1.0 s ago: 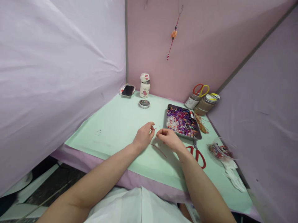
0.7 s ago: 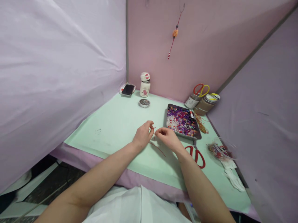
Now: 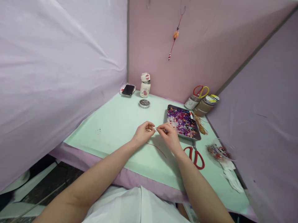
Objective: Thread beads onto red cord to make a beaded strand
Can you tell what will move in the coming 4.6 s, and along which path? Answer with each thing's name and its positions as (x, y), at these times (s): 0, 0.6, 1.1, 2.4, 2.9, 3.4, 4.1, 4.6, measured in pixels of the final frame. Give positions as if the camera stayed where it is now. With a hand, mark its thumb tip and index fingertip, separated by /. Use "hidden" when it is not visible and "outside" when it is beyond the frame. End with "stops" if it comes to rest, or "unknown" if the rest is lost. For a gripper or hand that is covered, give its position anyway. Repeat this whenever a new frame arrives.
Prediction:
right hand: (159, 128)/(157, 130) (159, 129)/(157, 128) (156, 133)/(155, 134) (159, 127)/(158, 130) (159, 128)/(158, 130) (159, 127)/(158, 130) (157, 131)/(154, 131) (155, 132)/(152, 133)

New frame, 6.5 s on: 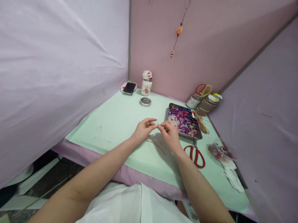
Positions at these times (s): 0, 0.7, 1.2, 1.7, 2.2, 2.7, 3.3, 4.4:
left hand: (158, 125)/(157, 120) (159, 127)/(161, 125) (157, 124)/(155, 125) (152, 120)/(150, 123) (158, 128)/(153, 123) (155, 131)/(156, 122) stops
right hand: (159, 126)/(159, 128) (159, 127)/(159, 129) (158, 127)/(159, 130) (159, 127)/(161, 129) (159, 127)/(160, 129) (159, 131)/(153, 129) (159, 131)/(155, 130) (163, 131)/(159, 133)

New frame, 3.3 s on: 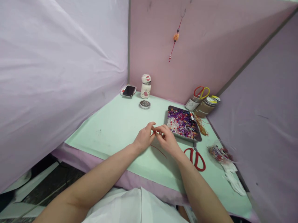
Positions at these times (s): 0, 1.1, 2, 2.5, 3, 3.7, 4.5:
right hand: (159, 134)/(155, 133) (162, 134)/(158, 136) (159, 131)/(158, 132) (158, 130)/(159, 131) (158, 131)/(157, 132) (155, 135)/(155, 136) (159, 127)/(158, 130)

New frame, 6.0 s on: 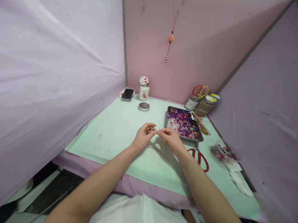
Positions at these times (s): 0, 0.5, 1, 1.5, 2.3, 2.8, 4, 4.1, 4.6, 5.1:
left hand: (157, 131)/(156, 126) (159, 132)/(158, 127) (158, 131)/(157, 132) (154, 127)/(152, 129) (157, 134)/(153, 128) (153, 136)/(156, 130) (158, 133)/(157, 130) (158, 133)/(157, 132) (157, 132)/(157, 130) (156, 131)/(154, 126)

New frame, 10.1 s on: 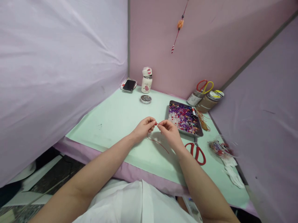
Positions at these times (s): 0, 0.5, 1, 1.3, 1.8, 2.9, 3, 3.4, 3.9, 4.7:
left hand: (157, 121)/(155, 124) (158, 123)/(156, 122) (159, 126)/(156, 121) (159, 128)/(157, 122) (158, 125)/(155, 121) (158, 128)/(158, 122) (158, 127)/(158, 122) (156, 125)/(157, 121) (157, 126)/(157, 123) (157, 123)/(154, 119)

